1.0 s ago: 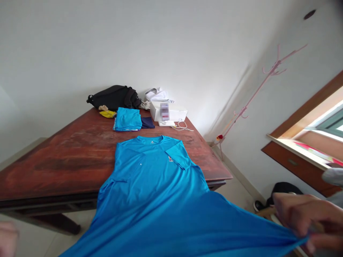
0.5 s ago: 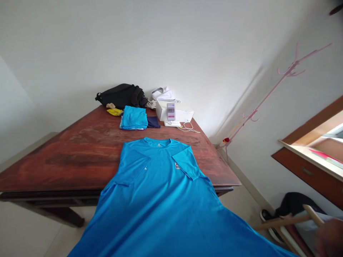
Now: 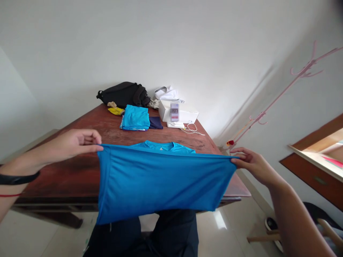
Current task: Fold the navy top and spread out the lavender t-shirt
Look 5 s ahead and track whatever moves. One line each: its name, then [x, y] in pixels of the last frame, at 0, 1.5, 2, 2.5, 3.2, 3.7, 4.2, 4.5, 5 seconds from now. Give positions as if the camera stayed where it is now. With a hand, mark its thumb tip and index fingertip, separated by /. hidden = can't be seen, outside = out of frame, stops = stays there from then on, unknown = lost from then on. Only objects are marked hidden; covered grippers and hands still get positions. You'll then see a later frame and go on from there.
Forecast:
bright blue t-shirt: [163, 178] [159, 166] [158, 175] [158, 166] [158, 171] [160, 172] [160, 174] [158, 174] [157, 175]
left hand: [102, 148]/[98, 145] [115, 138]/[117, 140] unknown
right hand: [232, 159]/[230, 153] [198, 140]/[198, 141] [211, 154]/[212, 157] [197, 144]/[198, 147] [195, 145]/[198, 148] [201, 148]/[200, 150] [214, 196]/[216, 200] [215, 206]/[214, 200] [210, 200]/[212, 196]

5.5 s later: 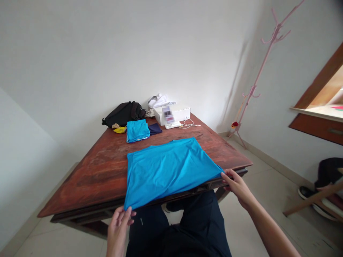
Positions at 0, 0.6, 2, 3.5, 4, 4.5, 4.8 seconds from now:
bright blue t-shirt: [167, 169] [168, 169] [169, 174] [169, 162] [169, 165] stops
left hand: [133, 208]/[131, 208] [134, 206]/[134, 205] [122, 209]/[124, 202] [134, 140]/[133, 143] unknown
right hand: [220, 171]/[223, 176] [215, 173]/[219, 177] [228, 177]/[227, 174] [189, 131]/[191, 133] [201, 133]/[202, 133] [211, 155]/[211, 157] [212, 154]/[210, 156]

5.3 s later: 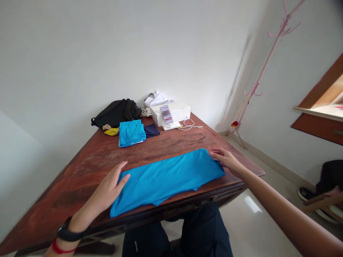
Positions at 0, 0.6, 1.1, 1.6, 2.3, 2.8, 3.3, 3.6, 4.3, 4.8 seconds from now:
bright blue t-shirt: [166, 178] [166, 178] [166, 178] [166, 178] [171, 180] [167, 181] [150, 189] [146, 190] [146, 191] [152, 188]
left hand: [129, 177]/[129, 163] [165, 180]/[160, 164] [165, 180]/[157, 166] [161, 177]/[155, 163] [167, 194]/[163, 177] [146, 183]/[155, 169] [119, 172]/[137, 169] [120, 188]/[119, 173] [129, 193]/[129, 178] [151, 183]/[151, 169]
right hand: [210, 154]/[210, 151] [207, 153]/[205, 150] [187, 161]/[185, 151] [191, 156]/[191, 149] [198, 155]/[202, 153] [188, 151]/[183, 140] [128, 171]/[130, 157] [142, 170]/[140, 164] [154, 191]/[149, 179] [157, 205]/[149, 184]

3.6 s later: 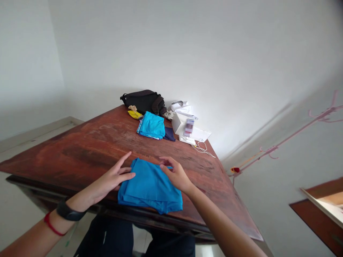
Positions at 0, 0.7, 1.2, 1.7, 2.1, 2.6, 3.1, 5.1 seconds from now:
bright blue t-shirt: [150, 186] [144, 186] [148, 186] [148, 186] [148, 186] [142, 187] [146, 196] [175, 115]
left hand: [136, 171]/[133, 156] [137, 180]/[139, 165] [160, 183]/[162, 169] [161, 197]/[164, 175] [160, 195]/[164, 176] [161, 173]/[157, 165] [168, 179]/[162, 181] [177, 103]/[174, 105]
right hand: [160, 167]/[159, 160] [162, 193]/[159, 178] [158, 207]/[155, 182] [175, 181]/[172, 169] [171, 164]/[171, 157] [186, 156]/[181, 158] [184, 158]/[180, 160] [181, 160]/[178, 163]

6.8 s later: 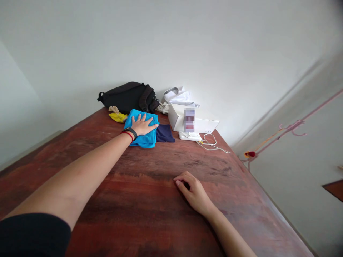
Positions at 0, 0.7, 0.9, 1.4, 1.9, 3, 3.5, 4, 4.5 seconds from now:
right hand: [177, 181]/[174, 183] [177, 184]/[173, 186] [168, 186]/[161, 179] outside/[67, 217] outside/[67, 232] [98, 226]/[114, 152] [97, 225]/[119, 152] [143, 164]/[141, 161] [178, 163]/[174, 170]

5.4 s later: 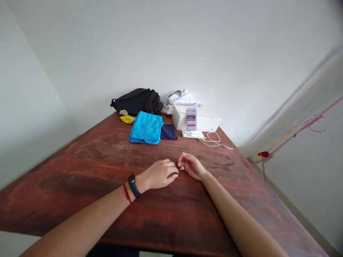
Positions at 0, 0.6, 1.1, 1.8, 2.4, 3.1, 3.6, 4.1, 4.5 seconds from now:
left hand: [177, 174]/[179, 174] [180, 183]/[183, 183] [176, 174]/[178, 178] [182, 196]/[180, 196] [182, 196]/[180, 200] [181, 181]/[174, 187] [155, 140]/[161, 146] [144, 139]/[147, 141] [142, 136]/[144, 139]
right hand: [182, 153]/[180, 161] [175, 159]/[175, 163] [173, 158]/[175, 168] [171, 166]/[178, 177] [169, 167]/[181, 179] [172, 164]/[175, 177] [169, 168]/[170, 178] [167, 172]/[168, 181] [166, 174]/[166, 181]

